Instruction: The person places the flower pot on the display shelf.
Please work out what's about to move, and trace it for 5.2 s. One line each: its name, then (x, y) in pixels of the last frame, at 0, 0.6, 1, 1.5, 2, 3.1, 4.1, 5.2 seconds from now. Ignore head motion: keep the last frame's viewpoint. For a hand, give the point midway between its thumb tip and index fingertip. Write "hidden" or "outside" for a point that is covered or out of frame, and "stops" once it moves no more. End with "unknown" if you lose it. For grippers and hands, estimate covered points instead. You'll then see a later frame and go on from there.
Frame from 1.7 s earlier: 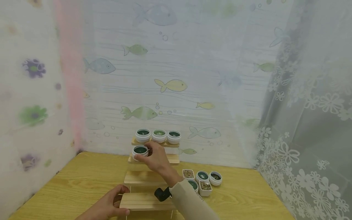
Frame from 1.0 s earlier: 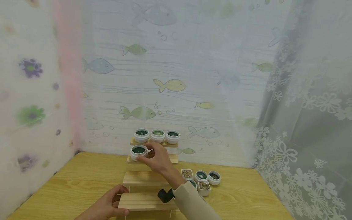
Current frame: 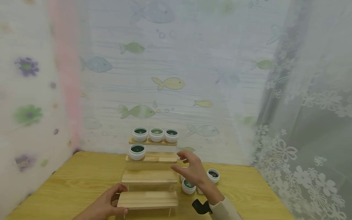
square white pot with pebbles: (203, 186) (203, 186) (203, 186) (203, 186) (203, 186) (204, 186) (202, 172) (175, 153)
right hand: (173, 160) (191, 167) (195, 174) (198, 177) (199, 180) (199, 184) (198, 170) (173, 150)

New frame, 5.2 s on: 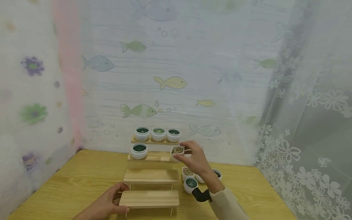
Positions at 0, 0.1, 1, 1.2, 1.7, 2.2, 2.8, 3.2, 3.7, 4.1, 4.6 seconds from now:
square white pot with pebbles: (177, 153) (175, 152) (156, 150) stops
right hand: (175, 150) (172, 149) (154, 147) (154, 147) (155, 148) (169, 153) (186, 164) (190, 169) (190, 174) (189, 179) (189, 182)

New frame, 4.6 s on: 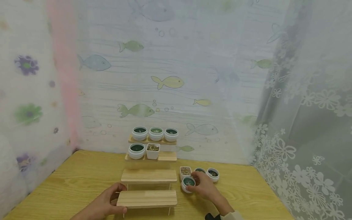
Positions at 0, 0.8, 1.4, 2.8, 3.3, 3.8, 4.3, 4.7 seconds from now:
round white pot with teal inside: (189, 184) (189, 184) (191, 171) (169, 151) stops
right hand: (186, 181) (186, 182) (189, 168) (168, 149) (168, 149) (181, 156) (196, 163) (203, 163)

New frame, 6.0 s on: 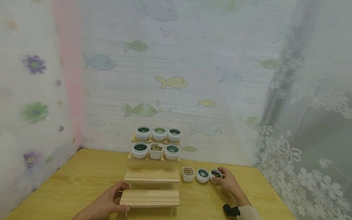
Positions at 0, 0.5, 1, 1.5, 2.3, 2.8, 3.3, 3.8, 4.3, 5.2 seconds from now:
round white pot with dark inside and stones: (216, 175) (216, 176) (217, 171) (213, 166) (201, 166) (189, 169) (169, 169) (150, 169) (143, 170) (137, 171)
right hand: (213, 173) (213, 173) (214, 167) (210, 163) (197, 163) (185, 167) (165, 168) (146, 169) (139, 169) (133, 168)

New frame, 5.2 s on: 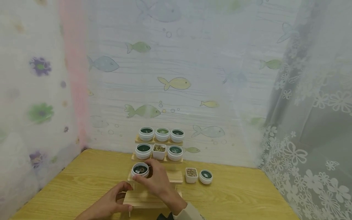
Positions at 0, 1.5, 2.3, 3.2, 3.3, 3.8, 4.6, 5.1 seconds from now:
right hand: (136, 169) (191, 162) (202, 164) (202, 170) (202, 171) (203, 174) (203, 175) (204, 167)

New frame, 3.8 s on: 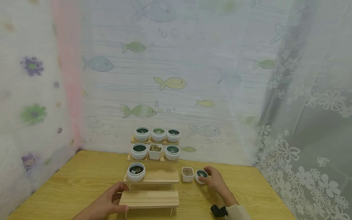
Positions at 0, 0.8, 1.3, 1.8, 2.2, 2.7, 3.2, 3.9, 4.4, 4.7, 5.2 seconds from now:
round white pot with white-flecked teal inside: (202, 176) (202, 176) (203, 169) (201, 165) (198, 163) (190, 164) (170, 165) (158, 170) stops
right hand: (199, 173) (199, 174) (200, 167) (199, 163) (196, 161) (188, 162) (168, 163) (155, 169) (153, 169) (154, 169) (174, 166)

